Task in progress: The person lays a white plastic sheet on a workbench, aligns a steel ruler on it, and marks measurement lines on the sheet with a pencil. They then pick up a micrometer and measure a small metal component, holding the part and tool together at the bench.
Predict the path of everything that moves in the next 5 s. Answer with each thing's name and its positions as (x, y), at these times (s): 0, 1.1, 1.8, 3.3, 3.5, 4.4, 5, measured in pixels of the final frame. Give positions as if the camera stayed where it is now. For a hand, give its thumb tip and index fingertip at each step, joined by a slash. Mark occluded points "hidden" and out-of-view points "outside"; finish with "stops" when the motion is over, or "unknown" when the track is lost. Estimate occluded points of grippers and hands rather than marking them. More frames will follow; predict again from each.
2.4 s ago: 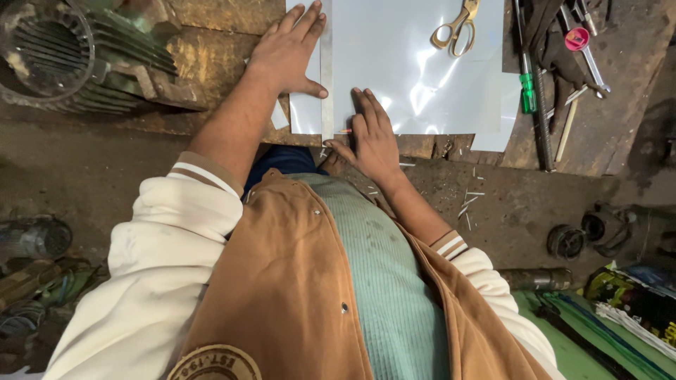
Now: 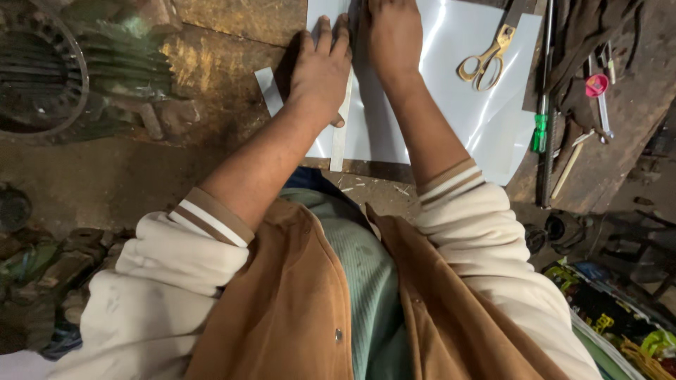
steel ruler: (344, 90) (425, 101) stops
narrow white plastic strip: (269, 92) (291, 90) (353, 48) (358, 52) (356, 77) (348, 166) (322, 162)
left hand: (331, 122)/(342, 41) (297, 85)/(294, 63) (358, 59)/(360, 32) (356, 55)/(358, 22) (358, 46)/(364, 9) (343, 180)/(350, 160) (331, 169)/(335, 159)

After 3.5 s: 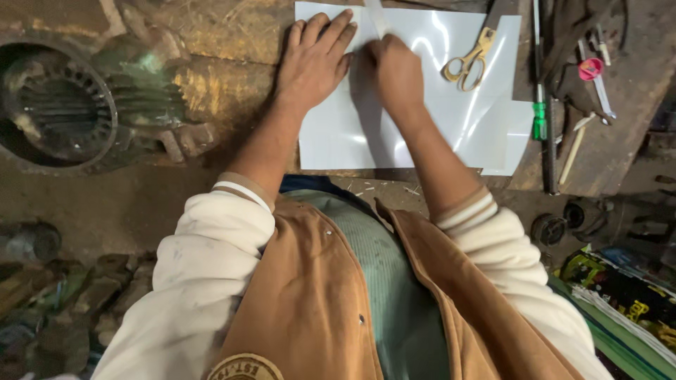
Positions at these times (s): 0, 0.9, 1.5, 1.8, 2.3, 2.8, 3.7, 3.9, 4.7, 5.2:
steel ruler: (378, 23) (378, 23) (378, 23) (378, 23) (378, 23) (378, 23) (415, 90) (410, 92) (360, 97) (355, 94)
short pencil: hidden (387, 189) (382, 188) (386, 193) (385, 186) (378, 179) hidden hidden (353, 179) (370, 171)
narrow white plastic strip: (350, 86) (354, 179) (347, 181) (350, 185) (358, 183) (358, 185) (339, 163) (327, 137) (337, 145) (337, 145)
left hand: (349, 55)/(351, 20) (347, 184)/(351, 164) (334, 175)/(337, 164) (339, 179)/(340, 164) (355, 181)/(356, 164) (355, 183)/(356, 164) (331, 153)/(328, 135) (310, 118)/(313, 99) (357, 110)/(364, 60) (359, 96)/(362, 38)
right hand: (367, 53)/(370, 50) (392, 194)/(393, 183) (383, 196)/(386, 181) (389, 199)/(393, 186) (393, 192)/(395, 185) (385, 185)/(387, 178) (405, 146)/(410, 138) (391, 140)/(398, 125) (353, 180)/(368, 169) (359, 178)/(381, 168)

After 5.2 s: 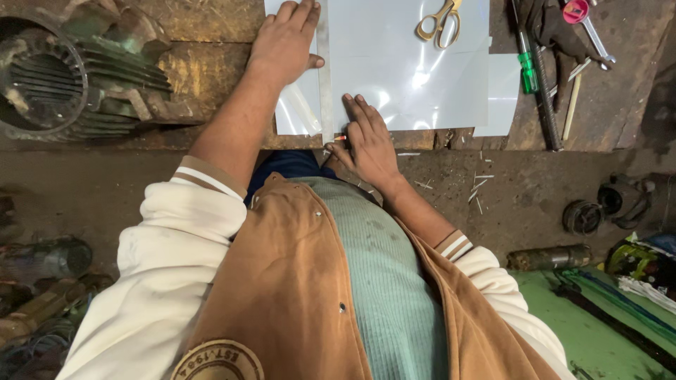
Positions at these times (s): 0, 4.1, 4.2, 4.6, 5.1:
steel ruler: (324, 65) hidden (328, 74) (332, 38) (395, 19)
narrow white plastic strip: (302, 109) (302, 109) (302, 109) (307, 104) (309, 64)
large white plastic sheet: (378, 57) (378, 57) (378, 57) (378, 57) (364, 60)
right hand: (330, 145)/(352, 133) (348, 147)/(345, 134) (354, 134)/(352, 122) (339, 110)/(337, 94) (346, 116)/(350, 106)

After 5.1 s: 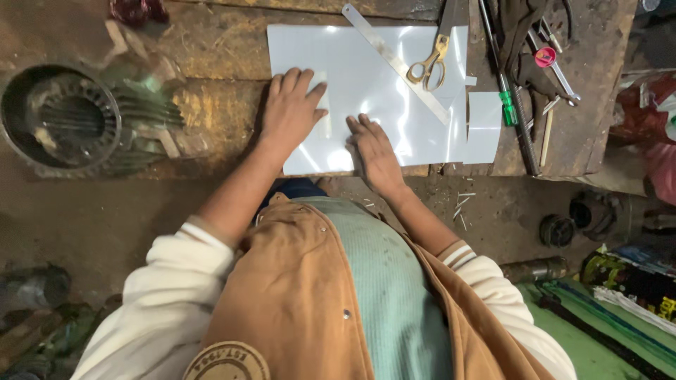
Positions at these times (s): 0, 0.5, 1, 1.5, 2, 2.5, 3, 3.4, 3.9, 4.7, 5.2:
steel ruler: (396, 63) (396, 63) (396, 63) (396, 63) (396, 63) (396, 63) (396, 63) (396, 63) (396, 63) (369, 79) (340, 98)
short pencil: hidden hidden hidden hidden hidden (364, 148) (352, 159) (348, 161) hidden hidden (350, 164)
narrow white plastic strip: (324, 106) (331, 67) (331, 67) (332, 74) (334, 52) (335, 173) (333, 172) (335, 173) (335, 172) (308, 132) (323, 141)
left hand: (324, 112)/(322, 83) (332, 78)/(332, 48) (331, 76)/(332, 46) (330, 80)/(328, 45) (334, 53)/(330, 17) (333, 179)/(336, 153) (330, 178)/(333, 154) (331, 178)/(335, 154) (330, 179)/(334, 155) (294, 126)/(286, 105) (342, 100)/(337, 50)
right hand: (349, 146)/(353, 138) (349, 149)/(352, 141) (353, 135)/(351, 126) (343, 48)/(342, 40) (357, 130)/(356, 122) (370, 153)/(370, 147) (357, 163)/(357, 154) (352, 165)/(353, 158) (349, 161)/(349, 153) (370, 132)/(377, 110) (344, 167)/(355, 157)

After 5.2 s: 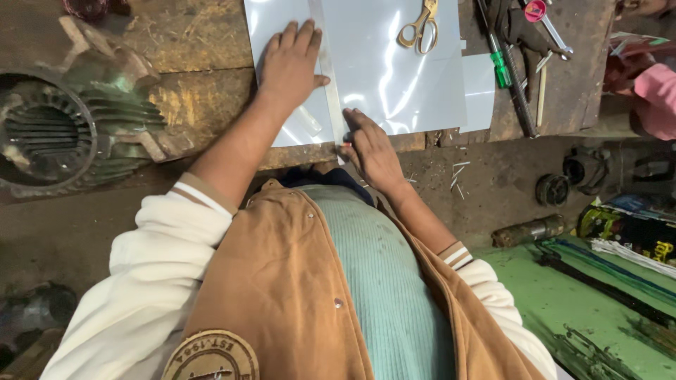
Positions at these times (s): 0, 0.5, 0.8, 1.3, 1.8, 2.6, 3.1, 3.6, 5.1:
short pencil: (345, 145) (359, 153) (360, 153) (359, 158) (361, 159) (360, 156) (361, 152) (360, 153) hidden
left hand: (329, 79)/(318, 25) (329, 83)/(319, 25) (327, 83)/(317, 27) (322, 89)/(314, 33) (319, 113)/(308, 27) (322, 110)/(314, 32) (330, 112)/(318, 25) (329, 111)/(316, 24) (336, 115)/(314, 62)
right hand: (339, 149)/(350, 137) (346, 161)/(366, 147) (348, 161)/(367, 147) (353, 167)/(367, 152) (352, 167)/(368, 153) (355, 166)/(368, 151) (353, 159)/(371, 148) (353, 159)/(370, 149) (360, 123)/(359, 114)

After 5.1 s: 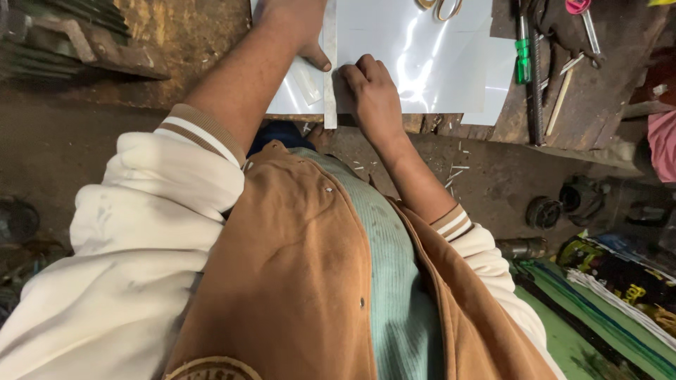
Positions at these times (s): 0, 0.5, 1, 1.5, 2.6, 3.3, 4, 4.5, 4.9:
steel ruler: (331, 42) (332, 46) (333, 49) (332, 42) outside stops
narrow white plastic strip: (308, 84) (308, 84) (308, 84) (308, 84) (325, 1) outside outside outside outside
large white plastic sheet: (375, 40) (375, 40) (375, 40) (375, 40) (350, 34) outside stops
right hand: (348, 86)/(348, 75) (346, 86)/(344, 70) outside (352, 123)/(351, 111) (335, 105)/(336, 93) (334, 98)/(333, 90) outside outside (347, 75)/(348, 62)

